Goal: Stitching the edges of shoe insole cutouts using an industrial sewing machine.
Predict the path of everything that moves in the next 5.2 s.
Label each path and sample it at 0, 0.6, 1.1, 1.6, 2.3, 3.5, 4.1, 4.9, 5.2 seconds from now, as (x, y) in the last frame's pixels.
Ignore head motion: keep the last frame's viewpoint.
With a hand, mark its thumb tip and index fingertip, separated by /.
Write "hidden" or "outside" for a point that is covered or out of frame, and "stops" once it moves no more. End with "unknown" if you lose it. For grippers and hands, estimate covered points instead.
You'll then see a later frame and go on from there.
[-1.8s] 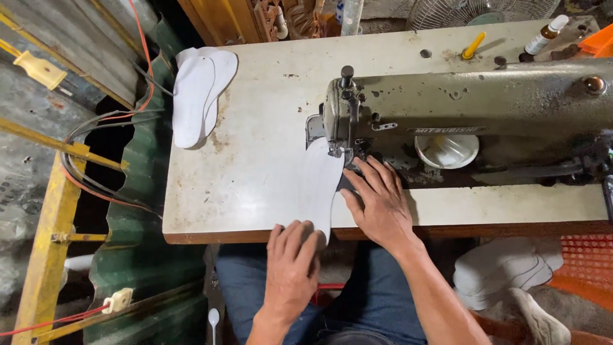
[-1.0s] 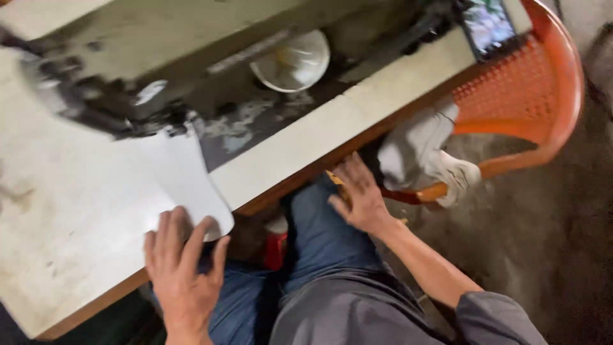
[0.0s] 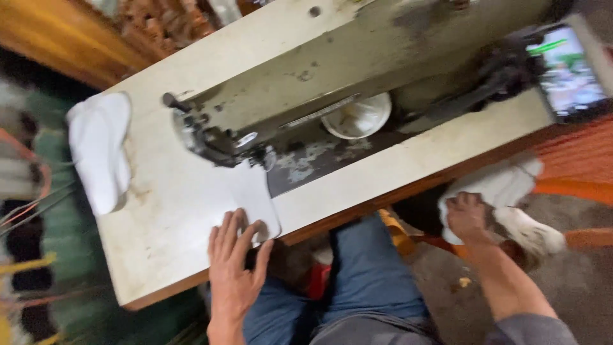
white insole cutout: (251, 196) (244, 194) (246, 190) (259, 184) (247, 181) (234, 178) (228, 176) (184, 119) (186, 107)
white insole cutout: (488, 190) (486, 192) (480, 194) (409, 235) (292, 238) (280, 240) (284, 246) (271, 236) (272, 231)
left hand: (269, 244)/(260, 226) (280, 231)/(269, 217) (269, 224)/(265, 214) (265, 214)/(258, 207) (255, 208)/(250, 194) (252, 213)/(242, 187) (260, 206)/(238, 179) (247, 194)/(237, 169) (245, 191)/(236, 166)
right hand: (453, 215)/(449, 205) (449, 215)/(446, 202) (458, 208)/(457, 202) (429, 247)/(419, 246) (284, 206)/(266, 199) (274, 195)/(268, 188) (265, 195)/(264, 186) stops

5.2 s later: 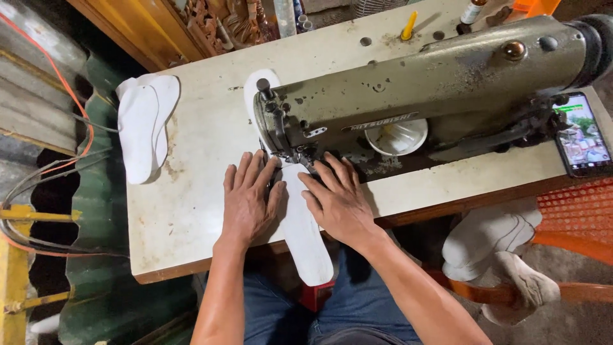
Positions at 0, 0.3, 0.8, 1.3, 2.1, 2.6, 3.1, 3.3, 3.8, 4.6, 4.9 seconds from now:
white insole cutout: (257, 96) (269, 80) (264, 76) (258, 88) (265, 88) (162, 123) (150, 143) stops
white insole cutout: (303, 226) (304, 224) (301, 219) (300, 213) (300, 203) (300, 200) (303, 192) (300, 188) (298, 188) (293, 185) (294, 182)
left hand: (283, 184)/(277, 161) (280, 179)/(274, 160) (274, 167)/(263, 148) (268, 152)/(256, 130) (251, 139)/(247, 137) (135, 164)/(133, 167) (271, 221)/(261, 199) (331, 260)/(309, 223) (305, 242)/(305, 225) (308, 237)/(292, 212) (309, 234)/(290, 202)
right hand: (306, 194)/(303, 177) (306, 194)/(304, 175) (307, 192)/(305, 177) (313, 188)/(311, 178) (312, 188)/(312, 175) (310, 190)/(310, 177) (314, 191)/(311, 178) stops

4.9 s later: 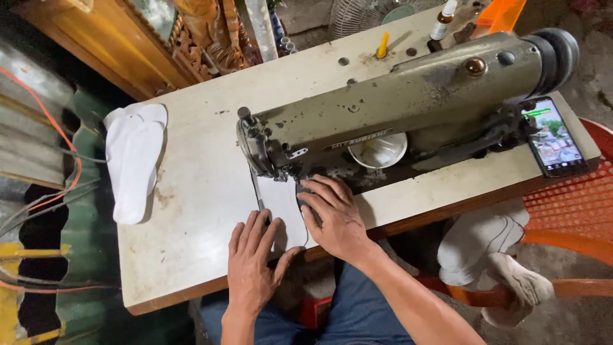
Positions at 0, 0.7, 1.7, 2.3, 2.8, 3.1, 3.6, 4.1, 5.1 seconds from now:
white insole cutout: (280, 199) (278, 195) (276, 193) (273, 191) (273, 191) (272, 189) (276, 187) (274, 183) (235, 171)
left hand: (298, 250)/(278, 220) (292, 242)/(269, 213) (286, 231)/(262, 202) (285, 221)/(260, 193) (283, 212)/(261, 183) (264, 195)/(257, 176) (264, 180)/(257, 170) (262, 180)/(254, 164) (263, 195)/(249, 180)

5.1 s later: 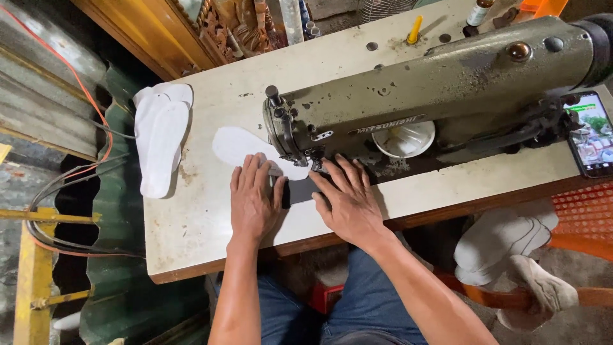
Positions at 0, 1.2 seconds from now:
white insole cutout: (259, 153) (275, 193)
left hand: (285, 179)/(271, 164) (294, 211)/(280, 195)

